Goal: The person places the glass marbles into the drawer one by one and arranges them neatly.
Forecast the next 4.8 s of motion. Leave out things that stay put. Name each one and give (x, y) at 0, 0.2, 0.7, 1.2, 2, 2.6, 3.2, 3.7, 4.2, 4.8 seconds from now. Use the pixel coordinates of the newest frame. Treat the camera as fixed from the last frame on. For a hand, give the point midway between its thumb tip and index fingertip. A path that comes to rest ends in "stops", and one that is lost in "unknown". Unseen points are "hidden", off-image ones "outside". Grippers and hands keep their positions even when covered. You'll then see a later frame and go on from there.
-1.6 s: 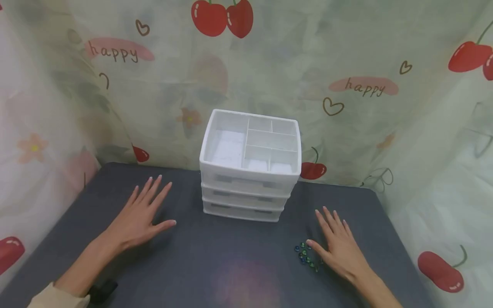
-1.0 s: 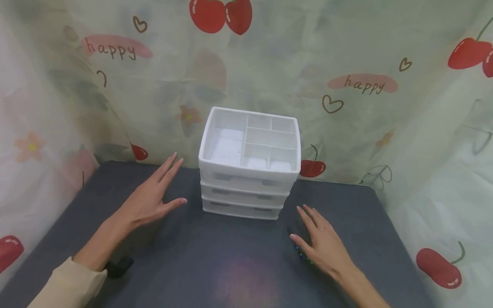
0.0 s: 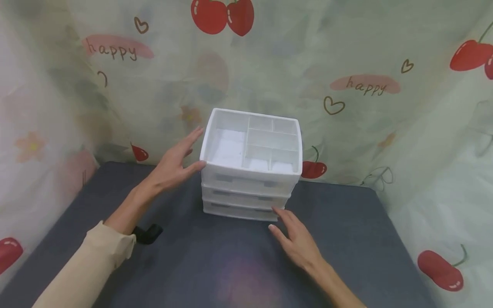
clear plastic drawer: (243, 198) (243, 198) (243, 198) (243, 198) (243, 199) (244, 202) (245, 207) (244, 212) (243, 216) (243, 220)
left hand: (207, 146) (208, 143) (215, 138) (220, 139) stops
right hand: (270, 214) (266, 210) (258, 203) (247, 201) (244, 197) (242, 204) (242, 213) (243, 220) (239, 229) (240, 236)

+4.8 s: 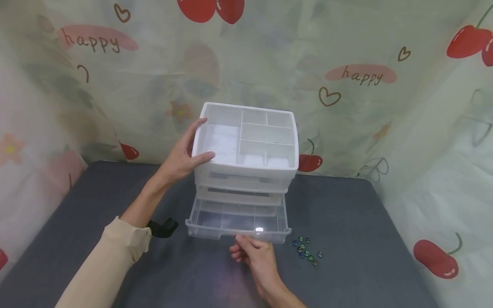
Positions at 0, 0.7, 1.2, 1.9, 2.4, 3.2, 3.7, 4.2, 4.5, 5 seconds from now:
green glass marble: (320, 254) (320, 254) (320, 254) (320, 254) (320, 254) (320, 254) (320, 254) (319, 253) (319, 251) (321, 244)
right hand: (235, 234) (235, 241) (236, 243) (257, 254) (280, 252) (310, 241) (318, 246) (315, 248) (316, 245) (317, 238)

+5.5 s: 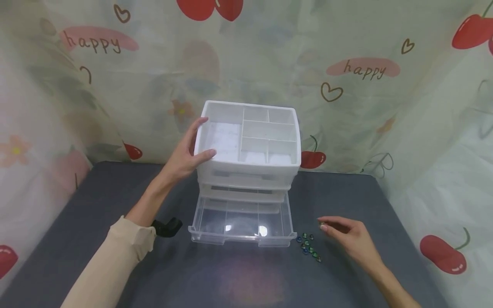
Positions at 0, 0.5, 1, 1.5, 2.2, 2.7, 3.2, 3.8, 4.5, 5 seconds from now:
green glass marble: (320, 223) (306, 212) (284, 206) (262, 199) (236, 197) (230, 206) (228, 210) (229, 216) hidden hidden
right hand: (317, 220) (305, 210) (284, 206) (261, 200) (237, 197) (230, 205) (228, 209) (229, 207) (242, 202) (259, 200)

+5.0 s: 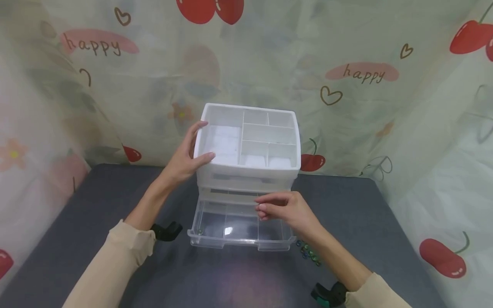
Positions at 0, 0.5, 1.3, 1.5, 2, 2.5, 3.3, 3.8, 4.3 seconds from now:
green glass marble: (311, 241) (311, 241) (311, 241) (311, 241) (311, 241) (311, 241) (311, 239) (311, 237) (312, 230)
right hand: (258, 203) (276, 203) (300, 212) (303, 214) (308, 221) (312, 228) (308, 235) (309, 233) (310, 226)

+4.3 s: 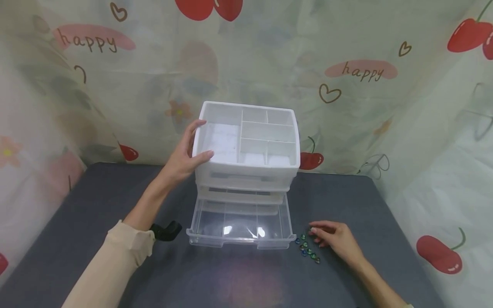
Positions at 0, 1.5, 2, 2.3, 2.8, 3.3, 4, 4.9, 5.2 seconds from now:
green glass marble: (311, 228) (295, 206) (282, 202) (271, 201) (256, 199) (244, 200) (232, 212) (228, 219) (249, 235)
right hand: (309, 224) (294, 204) (280, 203) (270, 201) (256, 199) (244, 200) (232, 212) stops

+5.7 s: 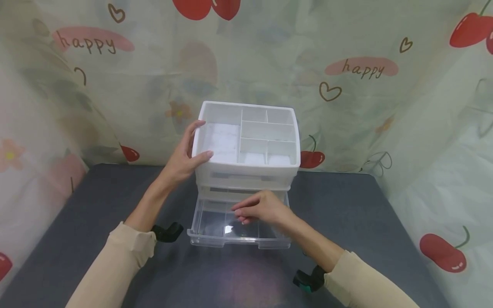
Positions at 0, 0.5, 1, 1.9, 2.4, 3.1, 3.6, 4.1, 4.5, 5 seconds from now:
green glass marble: (319, 260) (319, 260) (319, 260) (319, 260) (319, 260) (319, 260) (319, 260) (319, 258) (320, 257) (321, 245)
right hand: (235, 210) (249, 206) (273, 207) (303, 222) (310, 234) (317, 246) (316, 252) (314, 253) (315, 251) (317, 240)

